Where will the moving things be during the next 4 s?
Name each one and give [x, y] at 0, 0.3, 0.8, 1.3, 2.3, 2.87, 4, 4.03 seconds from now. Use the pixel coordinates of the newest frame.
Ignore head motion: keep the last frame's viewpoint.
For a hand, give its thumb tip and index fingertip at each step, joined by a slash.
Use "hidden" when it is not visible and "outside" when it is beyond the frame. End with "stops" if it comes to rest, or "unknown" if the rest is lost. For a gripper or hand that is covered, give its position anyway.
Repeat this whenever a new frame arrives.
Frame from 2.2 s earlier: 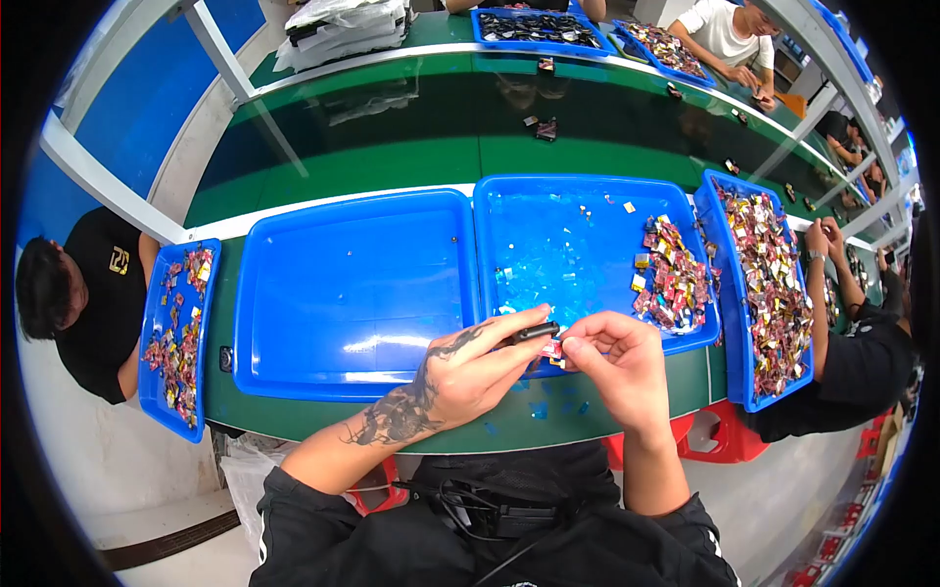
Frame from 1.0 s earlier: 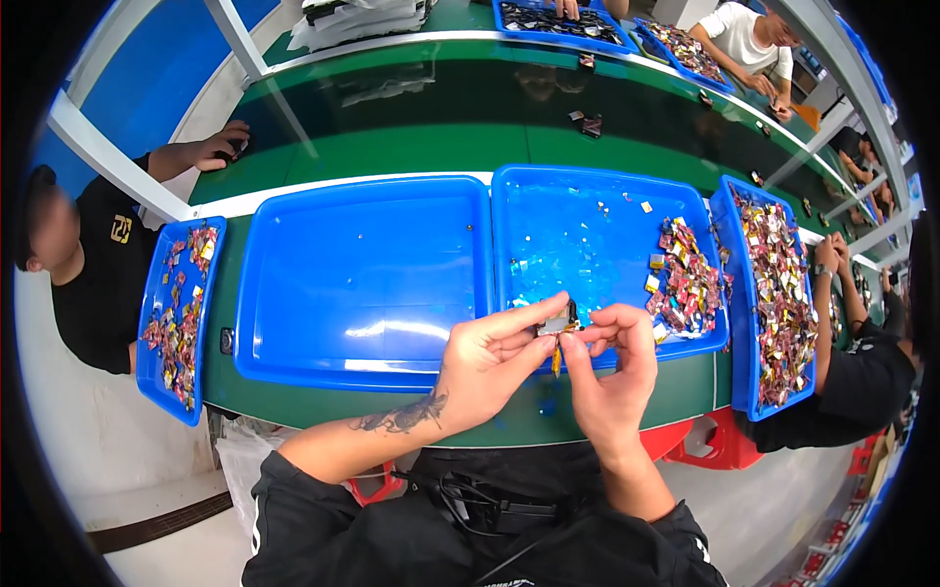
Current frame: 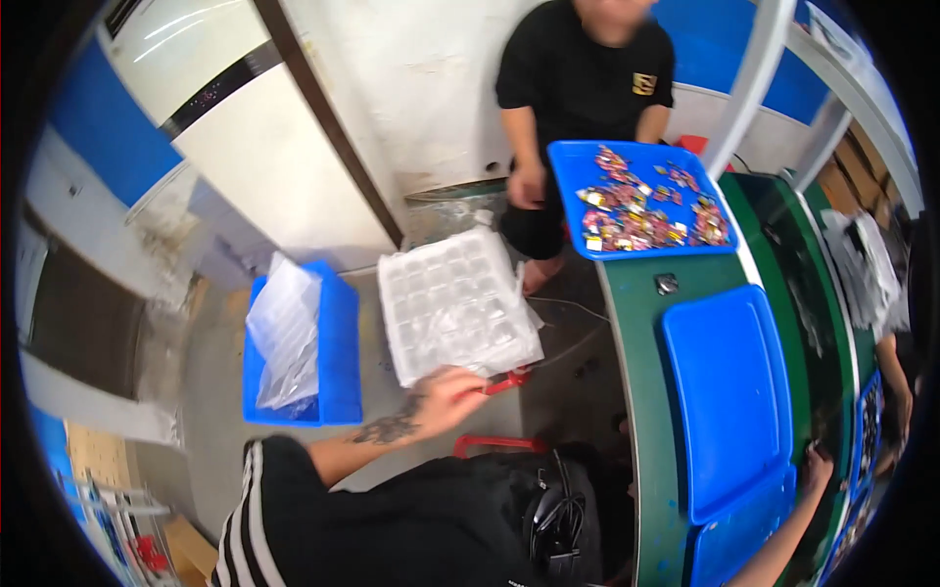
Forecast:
empty clear tray with white sheet: [457, 305] [445, 310] [452, 310] [374, 280] [293, 324] [275, 383] [282, 369] [282, 369]
white-lined tray of black camera housings: hidden hidden hidden [466, 311] [466, 311] [440, 316] stops
left hand: [474, 397]/[477, 384] [400, 369]/[394, 336] [417, 354]/[416, 351] [346, 324]/[352, 319] [229, 368]/[232, 365] [271, 376]/[255, 376] [390, 331]/[382, 317] [389, 330]/[381, 316]
right hand: [805, 437]/[807, 434] [815, 443]/[822, 441] [830, 534]/[841, 517] [545, 480]/[549, 456] [520, 333]/[526, 323] [507, 317]/[518, 312] [512, 306]/[510, 293] [512, 306]/[511, 292]

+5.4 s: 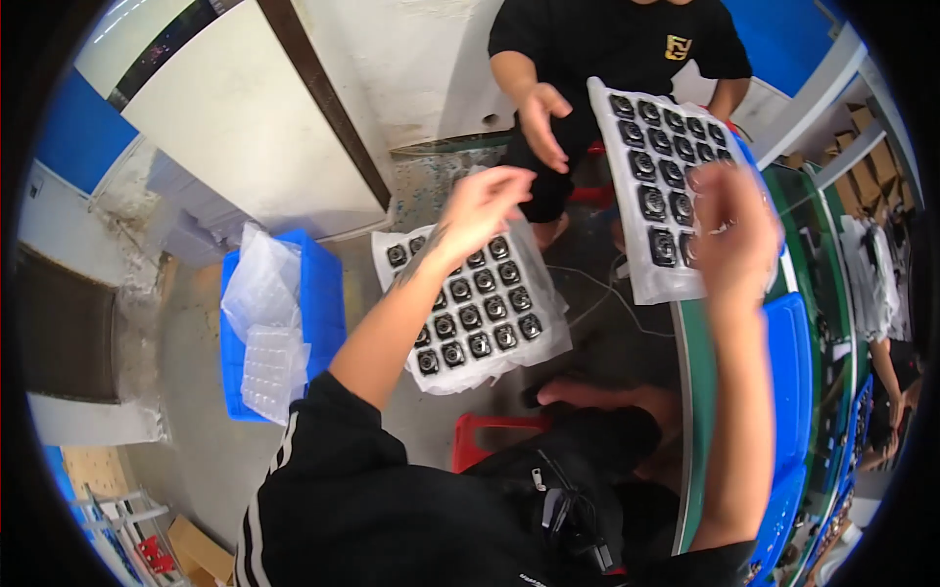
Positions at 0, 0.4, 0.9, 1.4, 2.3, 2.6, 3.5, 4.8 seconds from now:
white-lined tray of black camera housings: [673, 188] [700, 189] stops
white-lined tray of black camera housings: [470, 305] [467, 298] [469, 298] [463, 301] [739, 473] [803, 455] [795, 424] [743, 410]
left hand: [520, 186]/[523, 180] [413, 338]/[413, 334] [411, 330]/[412, 331] [400, 329]/[396, 311] [729, 357]/[734, 349] [834, 294]/[826, 313] [754, 157]/[758, 188] [683, 148]/[695, 170]
right hand: [693, 203]/[688, 195] [546, 284]/[552, 280] [540, 281]/[543, 273] [532, 281]/[531, 260] [756, 508]/[761, 491] [773, 503]/[774, 485] [740, 536]/[793, 533] [707, 580]/[721, 579]

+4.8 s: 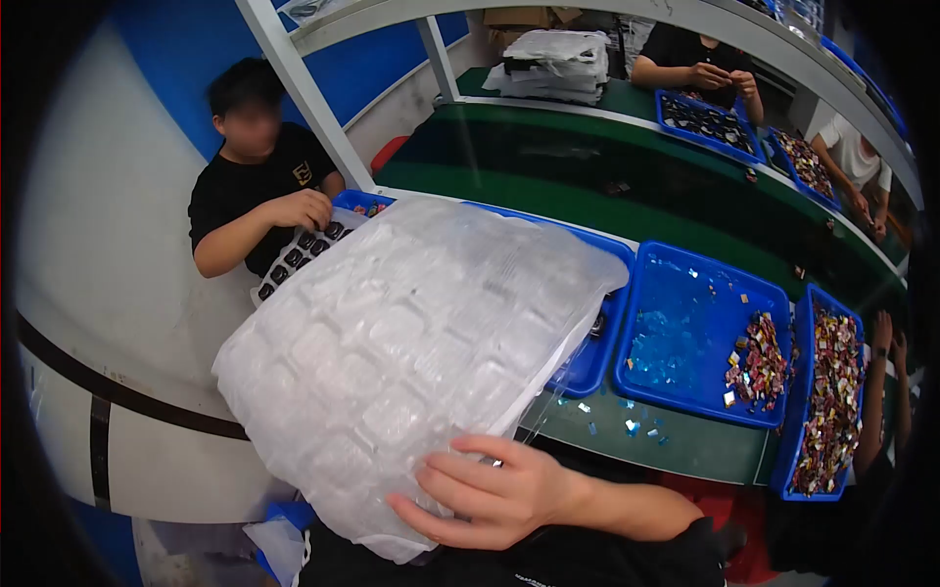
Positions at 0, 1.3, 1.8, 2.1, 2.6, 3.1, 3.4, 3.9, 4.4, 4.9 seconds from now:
white-lined tray of black camera housings: [411, 360] [332, 583] stops
black tray of camera housings with white sheet: [314, 509] [314, 509] [260, 475] [266, 489] [323, 461] [278, 478] [271, 474] [272, 472] [266, 476] [261, 474]
left hand: [254, 309]/[289, 288] [359, 534]/[354, 532] [381, 480]/[347, 476] [339, 580]/[340, 580] [343, 520]/[341, 523] [358, 497]/[353, 500] [354, 499]/[349, 500] [350, 493]/[341, 490] [343, 490]/[342, 492] [339, 492]/[337, 494]
right hand: [437, 503]/[401, 502] [397, 397]/[398, 383] [355, 490]/[350, 486] [391, 402]/[389, 385] [382, 403]/[377, 383] [360, 393]/[369, 388] [370, 401]/[369, 392] [366, 399]/[364, 390] [363, 400]/[357, 394] [363, 401]/[356, 393]

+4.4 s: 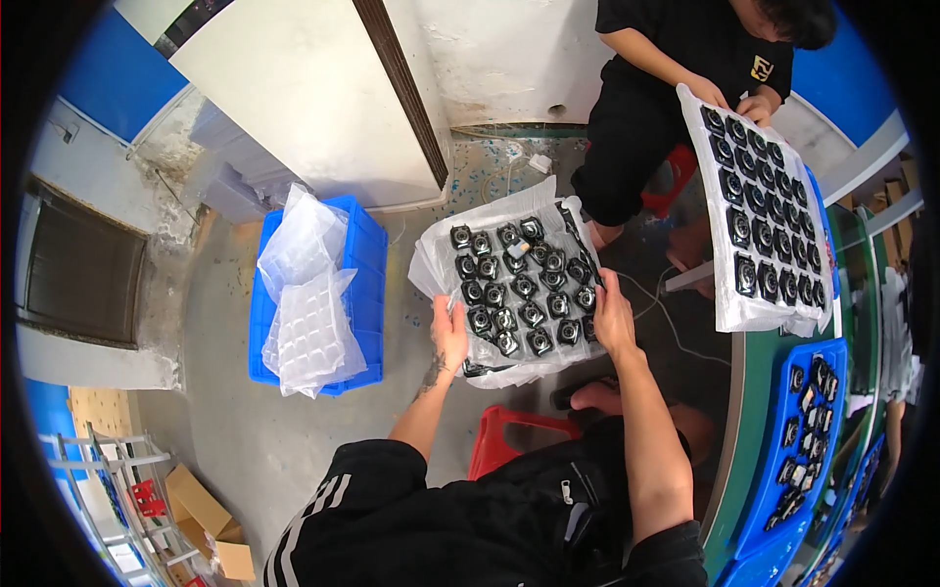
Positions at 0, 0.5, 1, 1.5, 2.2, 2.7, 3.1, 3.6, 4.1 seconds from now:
black tray of camera housings with white sheet: [519, 289] [521, 290] [526, 291] [528, 295] [540, 294] [526, 303] [541, 304] [551, 301] [557, 311]
left hand: [459, 304]/[451, 301] [458, 306]/[450, 301] [461, 310]/[455, 305] [463, 309]/[457, 305] [462, 304]/[458, 302] [463, 317]/[454, 308] [492, 323]/[480, 307] [512, 322]/[496, 306] [507, 327]/[497, 320]
right hand: [600, 287]/[602, 274] [602, 289]/[604, 273] [606, 294]/[608, 278] [612, 298]/[613, 282] [632, 307]/[635, 292] [607, 316]/[611, 300] [617, 317]/[620, 302] [620, 316]/[624, 300] [629, 330]/[634, 313]

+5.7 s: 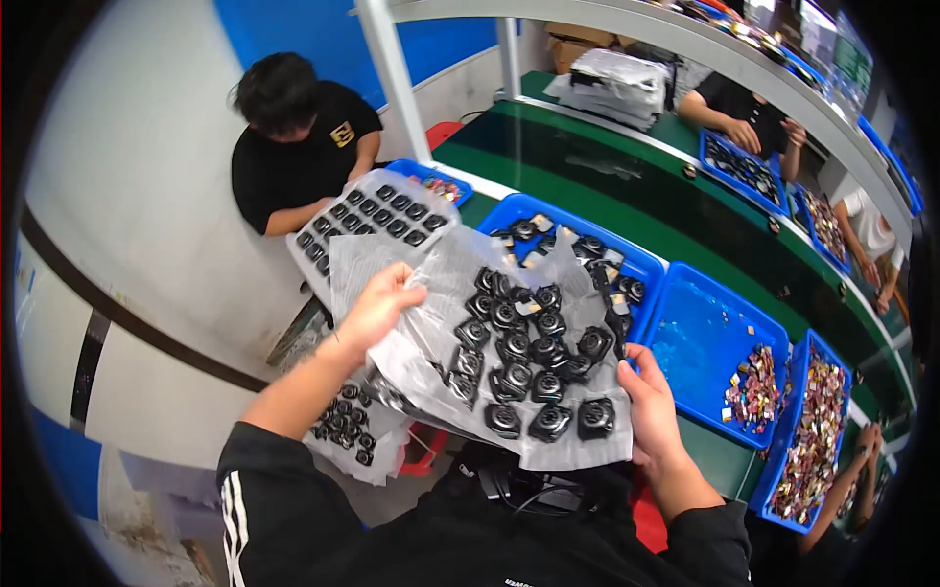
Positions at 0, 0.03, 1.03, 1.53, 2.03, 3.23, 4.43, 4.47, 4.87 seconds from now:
black tray of camera housings with white sheet: [507, 352] [511, 349] [493, 268] [488, 252] [448, 240] [296, 527] stops
left hand: [423, 292]/[424, 286] [429, 282]/[430, 275] [404, 144]/[428, 168] [408, 73]/[432, 85] [416, 102]/[434, 102] [306, 558]/[292, 558] [360, 454]/[353, 461] [359, 455]/[352, 462] [345, 447]/[337, 446]
right hand: [620, 362]/[615, 348] [620, 363]/[615, 349] [592, 339]/[581, 328] [554, 322]/[542, 326] [507, 332]/[490, 331] [434, 381]/[425, 359] [393, 362]/[396, 355] [393, 362]/[396, 355] [390, 370]/[393, 366]

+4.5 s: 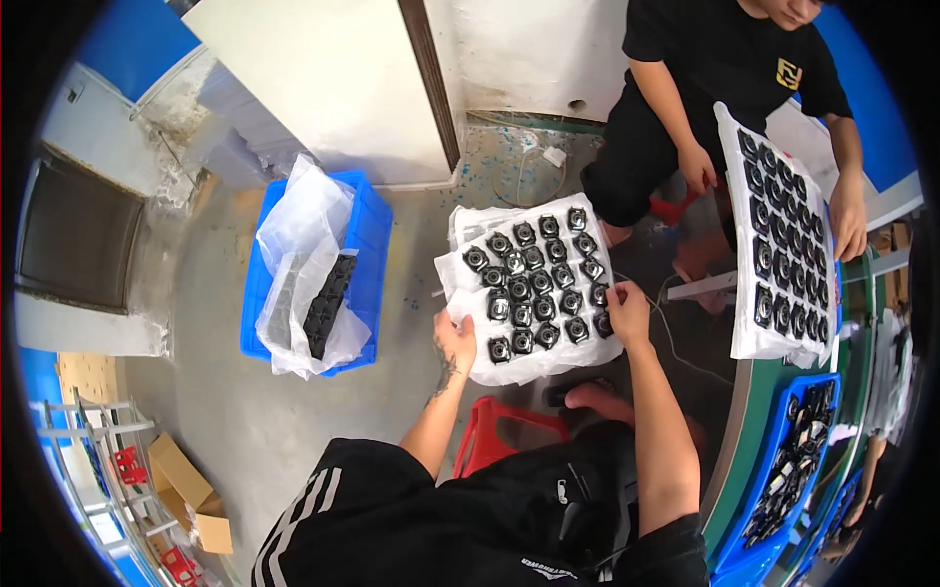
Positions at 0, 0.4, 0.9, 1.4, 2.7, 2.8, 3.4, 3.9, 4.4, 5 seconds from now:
white-lined tray of black camera housings: [536, 289] [537, 290] [536, 286] [536, 292] [787, 541] [793, 538] [810, 512] [822, 518] [781, 416] [813, 475]
left hand: [468, 315]/[451, 309] [471, 303]/[461, 287] [465, 300]/[456, 284] [463, 306]/[461, 294] [827, 397]/[823, 387] [841, 389]/[840, 368] [868, 280]/[870, 302] [900, 267]/[899, 309] [900, 230]/[902, 286] unknown
right hand: [605, 292]/[611, 288] [595, 295]/[597, 290] [600, 289]/[608, 291] [602, 306]/[614, 301] [733, 577]/[744, 549] [742, 574]/[749, 544] [775, 560]/[784, 530] outside/[771, 583] [723, 586]/[733, 581] [740, 551]/[741, 530]

